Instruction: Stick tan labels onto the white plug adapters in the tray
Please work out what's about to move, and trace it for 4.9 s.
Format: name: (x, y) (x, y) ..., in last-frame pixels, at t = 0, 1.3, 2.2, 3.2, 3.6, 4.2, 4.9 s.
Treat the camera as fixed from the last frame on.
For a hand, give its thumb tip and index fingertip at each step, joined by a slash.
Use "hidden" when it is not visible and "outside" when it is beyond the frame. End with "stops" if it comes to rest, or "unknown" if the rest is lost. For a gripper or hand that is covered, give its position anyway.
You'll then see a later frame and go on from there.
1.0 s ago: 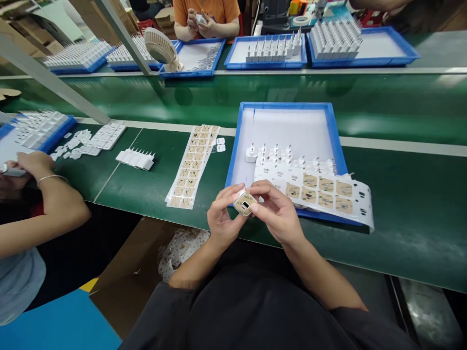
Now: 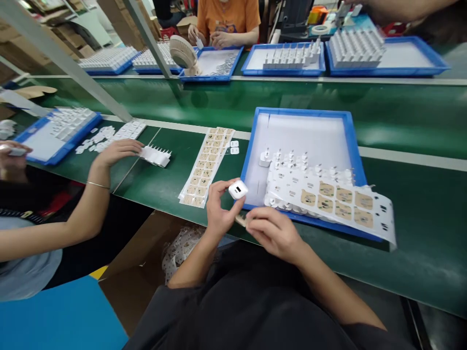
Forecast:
white plug adapter: (238, 190) (131, 163) (139, 164) stops
white plug adapter: (265, 157) (265, 157) (265, 157) (265, 157) (262, 155) (278, 203) (279, 206)
tan label: (308, 197) (308, 197) (315, 198) (338, 196) (327, 195) (288, 218) (287, 208)
white backing sheet with tan labels: (330, 198) (330, 198) (349, 203) (354, 195) stops
left hand: (243, 198)/(234, 185) (139, 167)/(120, 168) (305, 198)/(307, 173) (266, 162)/(269, 138) (266, 161)/(263, 149) (277, 212)/(280, 194) (276, 209)/(282, 197)
right hand: (250, 229)/(243, 231) (262, 263)/(245, 255) (317, 195)/(311, 185) (346, 194)/(354, 191) (334, 199)/(341, 194) (297, 210)/(297, 210) (296, 200)/(298, 198)

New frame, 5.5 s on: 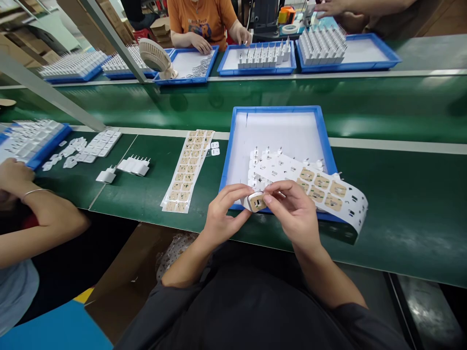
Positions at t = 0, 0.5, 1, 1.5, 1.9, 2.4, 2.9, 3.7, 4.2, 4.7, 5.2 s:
white plug adapter: (252, 201) (252, 202) (249, 202) (253, 194) (250, 199) (248, 197) (249, 201) (185, 181) (138, 191) (105, 185) (118, 185)
tan label: (257, 202) (255, 202) (251, 203) (256, 199) (253, 204) (248, 200) (252, 205) (210, 251) hidden hidden hidden
left hand: (250, 204)/(254, 193) (250, 204)/(254, 193) (250, 204)/(252, 194) (252, 201)/(249, 195) (251, 200)/(249, 200) (251, 202)/(240, 193) (251, 204)/(247, 202) (205, 184)/(193, 172) (158, 189)/(150, 185) (126, 185)/(116, 182) (154, 170)/(145, 165)
right hand: (265, 194)/(266, 191) (260, 196)/(264, 188) (256, 191)/(258, 186) (247, 199)/(253, 192) (256, 196)/(252, 191) (254, 199)/(247, 187) (257, 192)/(250, 194) (208, 244)/(207, 249) (194, 246)/(182, 245) (233, 259)/(225, 262) (287, 220)/(274, 213)

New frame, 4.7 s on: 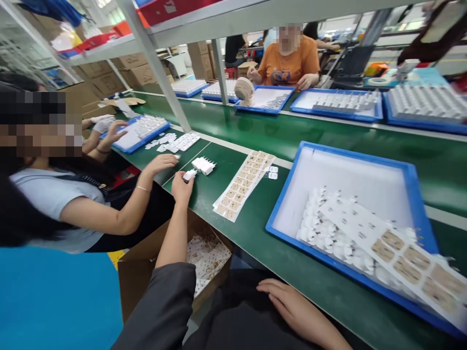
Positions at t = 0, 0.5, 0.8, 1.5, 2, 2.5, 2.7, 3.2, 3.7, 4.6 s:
white plug adapter: (189, 175) (211, 180) stops
white plug adapter: hidden (310, 239) (310, 239) (310, 239) (310, 239) (305, 230) (297, 233) (308, 239) (315, 243) (325, 253)
tan label: (393, 240) (393, 240) (398, 240) (409, 240) (425, 258) (399, 255) (401, 256) (344, 271) (334, 298) (334, 255)
white backing sheet with tan labels: (394, 251) (394, 251) (393, 246) (402, 252) (386, 234) (411, 238) stops
left hand: (192, 178)/(187, 174) (219, 175)/(215, 168) (337, 215)/(339, 210) (399, 232)/(390, 240) (370, 205)/(372, 199) (307, 236)/(307, 214) (293, 229)/(301, 223) (308, 246)/(309, 229) (316, 251)/(322, 236) (324, 269)/(337, 242)
right hand: (268, 296)/(255, 294) (363, 286)/(344, 270) (400, 241)/(391, 228) (412, 245)/(396, 238) (449, 266)/(445, 264) (417, 258)/(417, 257) (421, 260)/(422, 261) (358, 269)/(359, 269) (339, 284)/(340, 287) (344, 250)/(347, 249)

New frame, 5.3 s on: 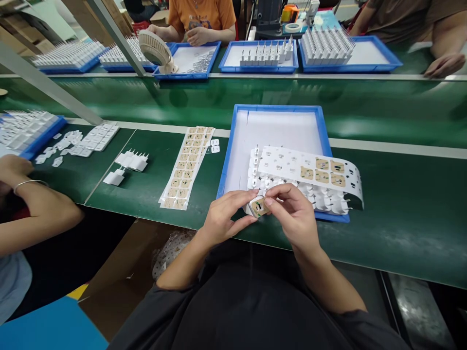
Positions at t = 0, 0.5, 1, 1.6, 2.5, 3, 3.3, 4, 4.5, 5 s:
white plug adapter: (255, 206) (254, 206) (251, 204) (252, 194) (246, 197) (249, 199) (250, 200) (165, 188) (91, 170) hidden
tan label: (259, 206) (257, 206) (253, 205) (255, 199) (247, 200) (250, 203) (252, 205) (201, 257) hidden hidden
left hand: (257, 219)/(260, 195) (257, 219)/(259, 195) (256, 215)/(258, 195) (254, 209)/(249, 200) (251, 209)/(240, 199) (254, 210)/(246, 202) (256, 213)/(249, 202) (183, 185)/(171, 178) (104, 172)/(91, 169) unknown
right hand: (265, 197)/(266, 197) (260, 196)/(264, 197) (257, 196)/(258, 197) (246, 201)/(252, 196) (255, 196)/(247, 191) (252, 196)/(251, 197) (258, 196)/(253, 196) (196, 250)/(193, 254) (202, 252)/(192, 249) (256, 253)/(239, 244)

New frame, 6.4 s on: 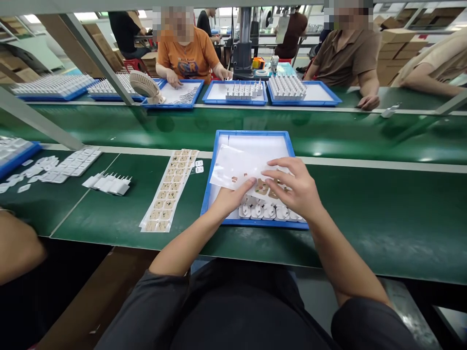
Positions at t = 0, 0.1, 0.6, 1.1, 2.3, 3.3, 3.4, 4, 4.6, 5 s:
white plug adapter: hidden hidden (237, 198) (229, 196) (235, 211) stops
tan label: (261, 188) (260, 187) (272, 186) (272, 187) (245, 225) (239, 215) stops
white backing sheet with tan labels: (259, 180) (258, 180) (271, 178) stops
left hand: (255, 178)/(256, 168) (254, 176)/(255, 170) (250, 170)/(247, 167) (232, 201)/(233, 198) (242, 225)/(235, 201) (237, 225)/(240, 202) stops
right hand: (269, 178)/(262, 175) (263, 183)/(258, 180) (272, 191)/(271, 191) (270, 189)/(269, 189) (253, 217)/(254, 217) (245, 206)/(248, 207) (246, 206)/(248, 207) (245, 206)/(248, 207) (241, 207)/(245, 207) (241, 207)/(244, 208)

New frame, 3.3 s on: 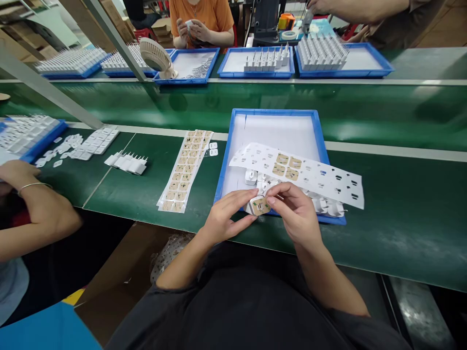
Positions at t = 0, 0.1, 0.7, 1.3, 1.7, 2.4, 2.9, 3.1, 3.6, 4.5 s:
tan label: (260, 206) (259, 205) (260, 206) (257, 206) (256, 205) (251, 199) (251, 207) (250, 205) (255, 202) (253, 211)
left hand: (255, 215)/(261, 192) (255, 215)/(262, 192) (256, 216)/(263, 193) (256, 216)/(261, 193) (255, 214)/(260, 193) (250, 208)/(249, 191) (253, 210)/(251, 202) (253, 211)/(248, 200) (254, 209)/(249, 200) (254, 217)/(251, 204)
right hand: (267, 197)/(269, 197) (267, 197)/(269, 197) (267, 197)/(269, 197) (261, 197)/(266, 197) (261, 197)/(264, 198) (248, 206)/(251, 190) (254, 198)/(252, 197) (256, 198)/(250, 195) (247, 204)/(250, 195) (256, 200)/(252, 200)

